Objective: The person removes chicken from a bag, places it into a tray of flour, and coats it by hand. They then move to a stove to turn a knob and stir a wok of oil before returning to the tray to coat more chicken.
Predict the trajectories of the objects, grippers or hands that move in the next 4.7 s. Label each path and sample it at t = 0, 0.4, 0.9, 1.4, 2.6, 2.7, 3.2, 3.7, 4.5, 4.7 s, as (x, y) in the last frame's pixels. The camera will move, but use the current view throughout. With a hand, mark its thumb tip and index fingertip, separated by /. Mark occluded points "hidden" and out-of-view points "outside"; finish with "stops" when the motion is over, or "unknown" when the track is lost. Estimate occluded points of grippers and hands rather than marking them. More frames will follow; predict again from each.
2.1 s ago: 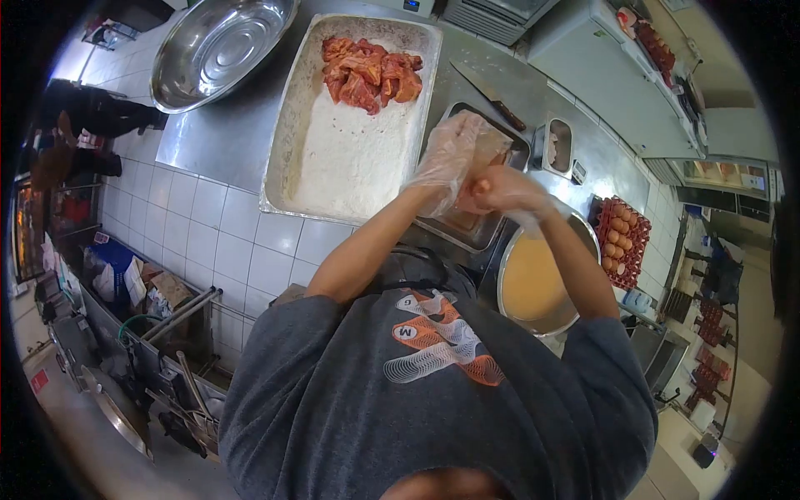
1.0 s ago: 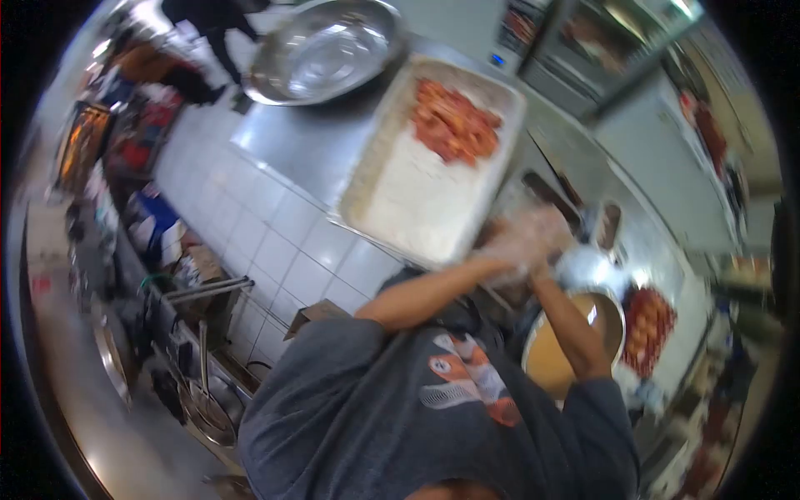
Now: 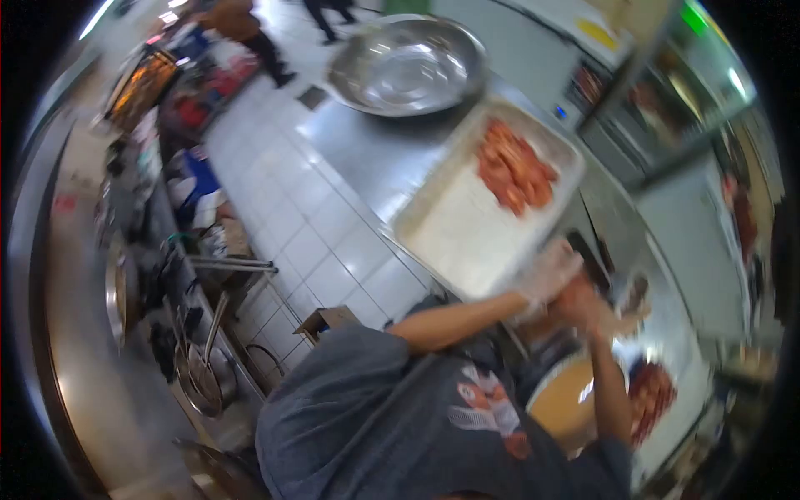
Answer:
clear plastic bag: (588, 306) (598, 317) (597, 318) (622, 298) (344, 233) (306, 206) (258, 124) (294, 64) hidden hidden
left hand: (577, 262)/(567, 251) (570, 280)/(575, 284) (562, 270)/(567, 272) (580, 277)/(597, 288) (355, 258)/(359, 252) (323, 228)/(327, 224) (270, 136)/(277, 134) (293, 78)/(303, 77) (302, 57)/(296, 61) (365, 96)/(360, 93)
right hand: (563, 301)/(565, 302) (578, 311)/(572, 291) (590, 306)/(580, 293) (613, 308)/(610, 294) (558, 130)/(558, 134) (558, 142)/(558, 144) (508, 148)/(512, 149) (461, 115)/(482, 122) (463, 171)/(463, 183) (477, 170)/(488, 170)

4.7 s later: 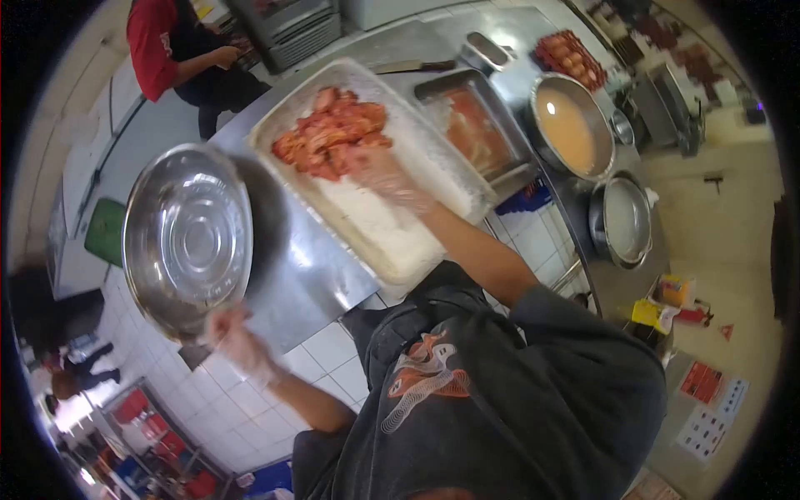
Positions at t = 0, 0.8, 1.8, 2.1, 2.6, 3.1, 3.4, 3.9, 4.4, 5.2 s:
pile of chicken pieces: (331, 134) (331, 134) (325, 122) (328, 130) (333, 135) (336, 136) (334, 146) (332, 148) (343, 149) (365, 169)
left hand: (234, 304)/(230, 311) (380, 190)/(343, 181) (320, 147)/(317, 158) (306, 145)/(302, 160) (311, 138)/(316, 133) (333, 180)/(317, 187) (310, 155)/(295, 172) (284, 135)/(292, 134) (371, 159)/(360, 151) (339, 185)/(342, 186)
right hand: (352, 177)/(353, 163) (399, 172)/(405, 147) (362, 102)/(352, 114) (372, 119)/(380, 117) (361, 115)/(350, 129) (366, 130)/(371, 122) (330, 102)/(349, 94) (308, 96)/(316, 102) (343, 125)/(340, 122) (333, 133)/(347, 133)

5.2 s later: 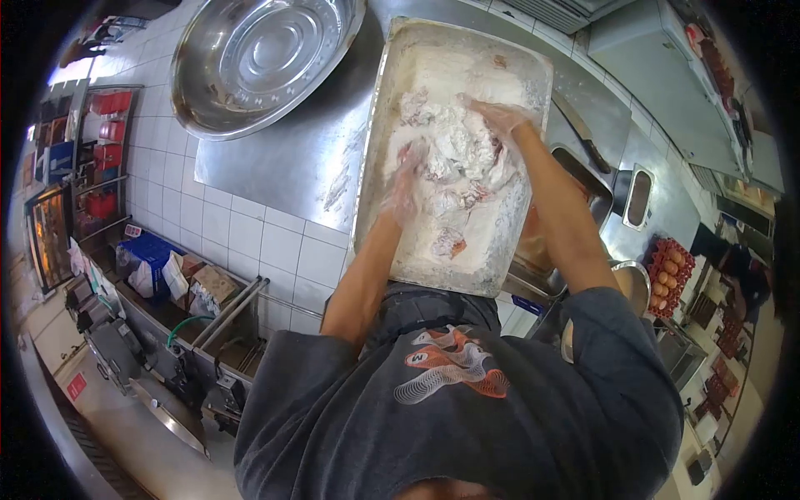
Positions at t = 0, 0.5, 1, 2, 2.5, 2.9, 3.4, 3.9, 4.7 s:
pile of chicken pieces: (452, 150) (454, 138) (440, 147) (448, 156) (449, 159) (455, 156) (455, 133) (464, 130) (453, 137)
left hand: (416, 146)/(418, 143) (439, 136)/(425, 137) (422, 187)/(419, 203) (420, 220)/(402, 223) (447, 223)/(438, 215) (424, 171)/(406, 171) (436, 110)/(414, 108) (437, 109)/(457, 112) (428, 89)/(418, 105)
right hand: (465, 101)/(476, 110) (487, 116)/(480, 114) (473, 130)/(495, 143) (475, 221)/(488, 204) (478, 206)/(457, 201) (506, 187)/(473, 176) (500, 155)/(493, 154) (506, 122)/(484, 125) (479, 65)/(485, 75)

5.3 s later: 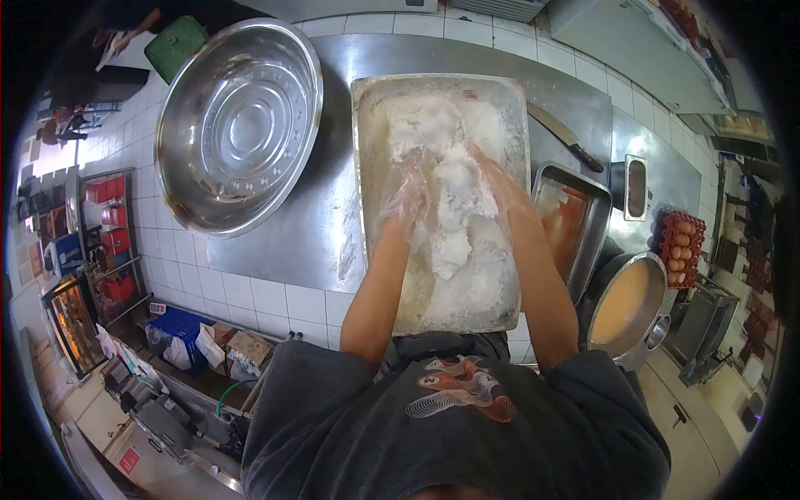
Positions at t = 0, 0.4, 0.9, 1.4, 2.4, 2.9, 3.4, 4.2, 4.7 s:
pile of chicken pieces: (448, 187) (445, 189) (450, 182) (440, 187) (446, 175) (441, 173) (450, 183) (442, 154) (442, 173)
left hand: (410, 152)/(417, 156) (419, 121)/(400, 138) (446, 125)/(425, 127) (421, 227)/(389, 228) (422, 208)/(400, 197) (439, 239)/(441, 236) (422, 207)/(435, 195) (401, 154)/(407, 172) (422, 164)/(418, 166)
right hand: (470, 143)/(462, 160) (460, 104)/(474, 117) (457, 107)/(454, 111) (471, 124)/(493, 141) (498, 187)/(478, 184) (471, 234)/(467, 236) (501, 204)/(474, 200) (445, 110)/(449, 114) (464, 161)/(457, 160)

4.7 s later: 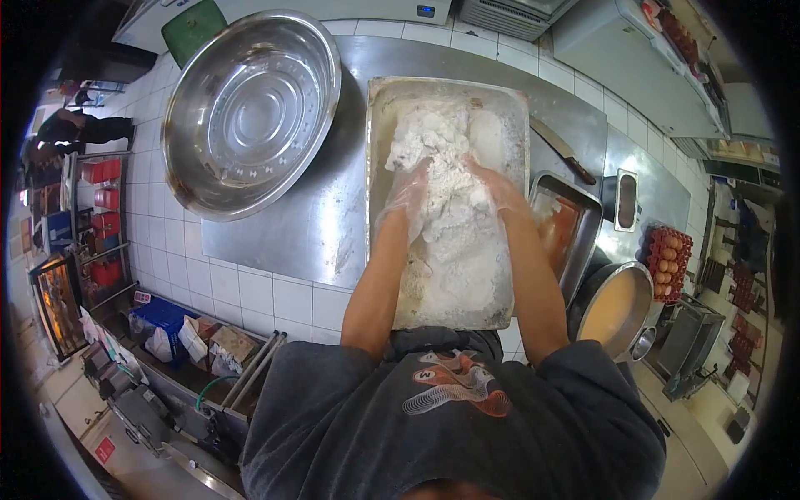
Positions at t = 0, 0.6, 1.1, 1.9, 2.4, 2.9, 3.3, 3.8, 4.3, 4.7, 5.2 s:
left hand: (430, 162)/(424, 165) (420, 182)/(392, 188) (413, 155)/(436, 158) (455, 214)/(437, 212) (457, 234)/(456, 231) (435, 239)/(436, 238) (430, 241)/(437, 239) (471, 263)/(463, 251) (481, 240)/(486, 219) (500, 256)/(497, 241) (482, 263)/(480, 250)
right hand: (469, 162)/(461, 163) (469, 136)/(487, 153) (472, 145)/(456, 148) (526, 208)/(473, 197) (538, 264)/(504, 232) (508, 306)/(492, 265) (511, 313)/(497, 269) (516, 306)/(478, 285) (505, 304)/(485, 285) (508, 299)/(485, 272) (525, 317)/(502, 300)

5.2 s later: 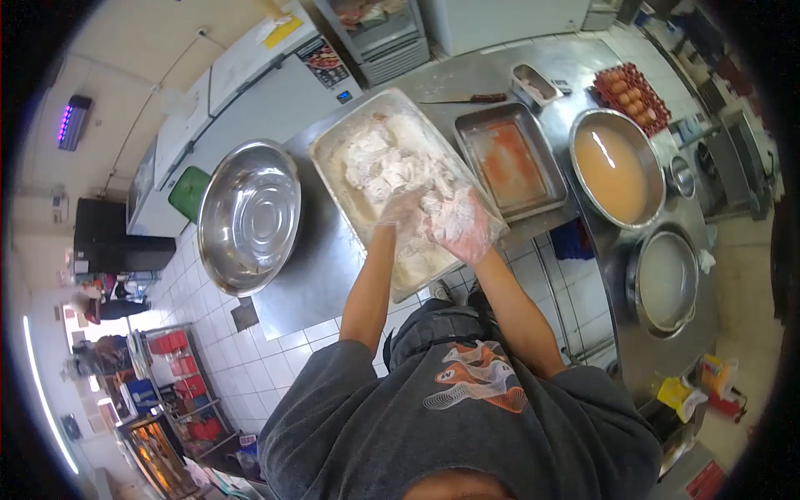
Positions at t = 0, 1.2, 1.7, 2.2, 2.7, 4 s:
left hand: (430, 190)/(431, 188) (450, 229)/(447, 210) (559, 328)/(575, 281) (611, 424)/(636, 386) (620, 444)/(641, 414) (616, 396)/(620, 374)
right hand: (475, 189)/(440, 188) (539, 325)/(534, 321) (534, 481)/(561, 453) (562, 466)/(566, 457) (562, 460)/(565, 457) (567, 465)/(568, 464)

